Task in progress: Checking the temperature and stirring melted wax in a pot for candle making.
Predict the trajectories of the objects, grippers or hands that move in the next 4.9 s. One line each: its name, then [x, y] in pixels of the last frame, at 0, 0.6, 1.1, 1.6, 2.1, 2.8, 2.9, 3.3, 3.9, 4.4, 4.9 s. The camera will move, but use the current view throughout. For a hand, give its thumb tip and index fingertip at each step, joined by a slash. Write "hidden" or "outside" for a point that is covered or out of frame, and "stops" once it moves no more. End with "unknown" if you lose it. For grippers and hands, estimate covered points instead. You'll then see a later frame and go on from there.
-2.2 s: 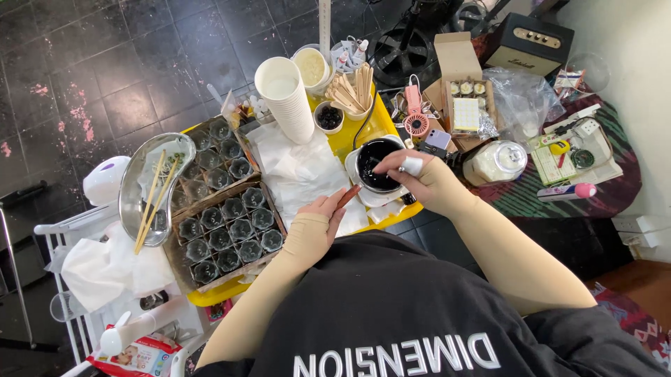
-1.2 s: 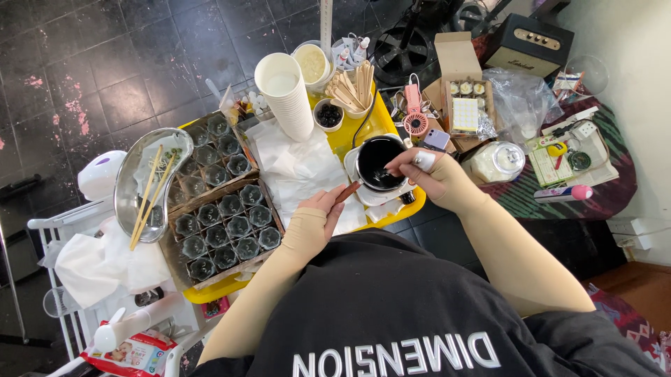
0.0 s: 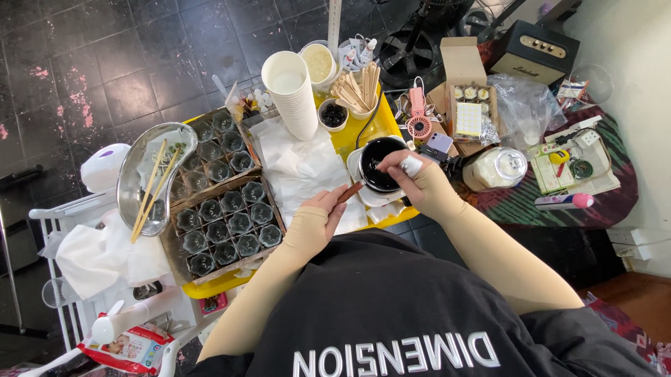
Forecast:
thin metal stirring spoon: [376, 171] [379, 168] [380, 171] [384, 159] [388, 161] [399, 166] [398, 175] [402, 165] [391, 158] [385, 161] [384, 160]
right hand: [390, 169]/[384, 169] [397, 165]/[389, 167] [392, 169]/[380, 169] [390, 158]/[383, 162] [398, 164]/[391, 163] [409, 167]/[403, 167] [408, 171]/[401, 173] [414, 164]/[407, 165] [406, 163]/[396, 160] stops

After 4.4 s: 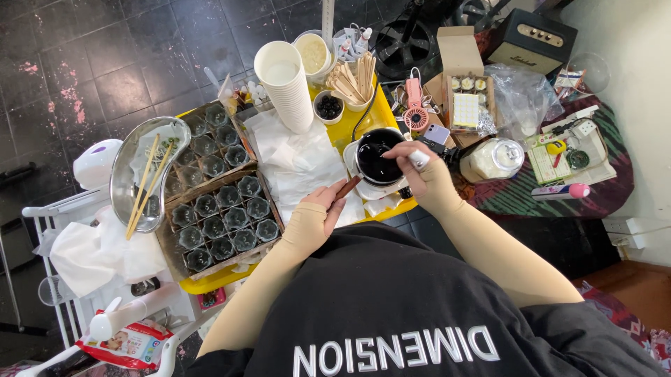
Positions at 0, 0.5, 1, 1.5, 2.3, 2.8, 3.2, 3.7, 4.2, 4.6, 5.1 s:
thin metal stirring spoon: [383, 155] [382, 154] [399, 168] [396, 160] [387, 170] [395, 148] [392, 145] [382, 156] [379, 166] [390, 165] [394, 166]
right hand: [399, 158]/[390, 159] [400, 160]/[391, 157] [421, 159]/[410, 161] [410, 160]/[404, 161] [404, 167]/[391, 164] [409, 154]/[396, 150] [411, 147]/[399, 142] [402, 157]/[390, 157] [399, 165]/[390, 168] [405, 163]/[395, 163] [406, 168]/[398, 164]

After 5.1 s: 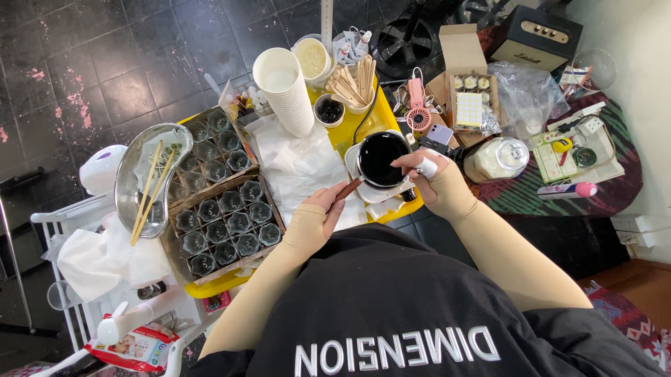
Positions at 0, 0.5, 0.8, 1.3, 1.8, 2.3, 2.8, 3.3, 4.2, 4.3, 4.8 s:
thin metal stirring spoon: [394, 168] [387, 168] [380, 172] [386, 170] [394, 163] [389, 151] [379, 160] [393, 175] [377, 169] [377, 165] [374, 159]
right hand: [406, 170]/[398, 166] [400, 167]/[392, 165] [402, 166]/[391, 170] [401, 167]/[393, 170] [404, 166]/[397, 163] [407, 156]/[395, 156] [400, 161]/[391, 168] [401, 166]/[401, 176] [395, 177]/[379, 172] [402, 176]/[380, 168] [396, 168]/[380, 162]

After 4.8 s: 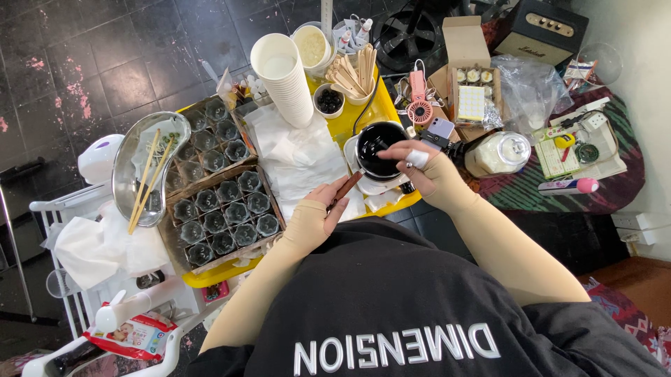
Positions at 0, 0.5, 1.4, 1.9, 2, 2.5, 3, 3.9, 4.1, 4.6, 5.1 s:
thin metal stirring spoon: [377, 155] [374, 155] [387, 150] [381, 152] [386, 143] [386, 147] [377, 156] [394, 148] [395, 165] [401, 154] [391, 141]
right hand: [400, 164]/[383, 157] [401, 158]/[388, 161] [403, 155]/[386, 148] [397, 156]/[387, 155] [407, 152]/[394, 147] [403, 151]/[393, 150] [400, 158]/[390, 159] [408, 152]/[399, 154] [413, 148]/[400, 154] [413, 144]/[406, 150] [408, 144]/[393, 138]

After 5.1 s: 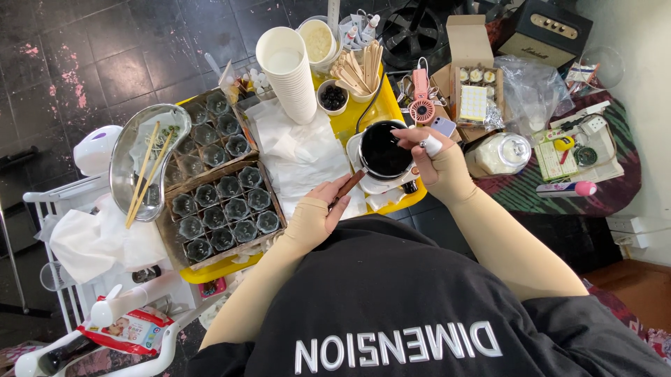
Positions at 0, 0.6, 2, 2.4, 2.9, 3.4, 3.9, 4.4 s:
thin metal stirring spoon: [394, 140] [389, 145] [399, 151] [397, 145] [406, 144] [405, 142] [387, 165] [406, 148]
left hand: [347, 198]/[350, 175] [348, 199]/[350, 176] [347, 198]/[348, 175] [335, 177]/[339, 153] [319, 150]/[348, 128] [329, 152]/[339, 127] [353, 202]/[348, 170] [351, 199]/[351, 170]
right hand: [412, 143]/[396, 137] [401, 148]/[390, 146] [411, 147]/[399, 146] [434, 132]/[422, 135] [443, 138]/[433, 138] [442, 138]/[432, 138] [400, 164]/[390, 164] [414, 132]/[409, 137]

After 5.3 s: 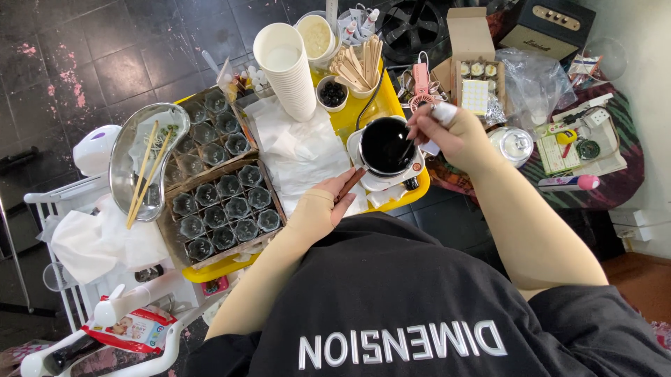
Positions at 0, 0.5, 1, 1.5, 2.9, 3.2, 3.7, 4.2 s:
thin metal stirring spoon: [408, 148] [420, 134] [408, 133] [394, 145] [390, 143] [414, 148] [394, 133] [386, 145]
right hand: [420, 122]/[413, 125] [467, 120]/[454, 128] [453, 124]/[441, 132] [426, 141]/[417, 147] [407, 150]/[400, 152] [430, 142]/[420, 143] [421, 145]/[407, 140] [409, 154]/[398, 157]

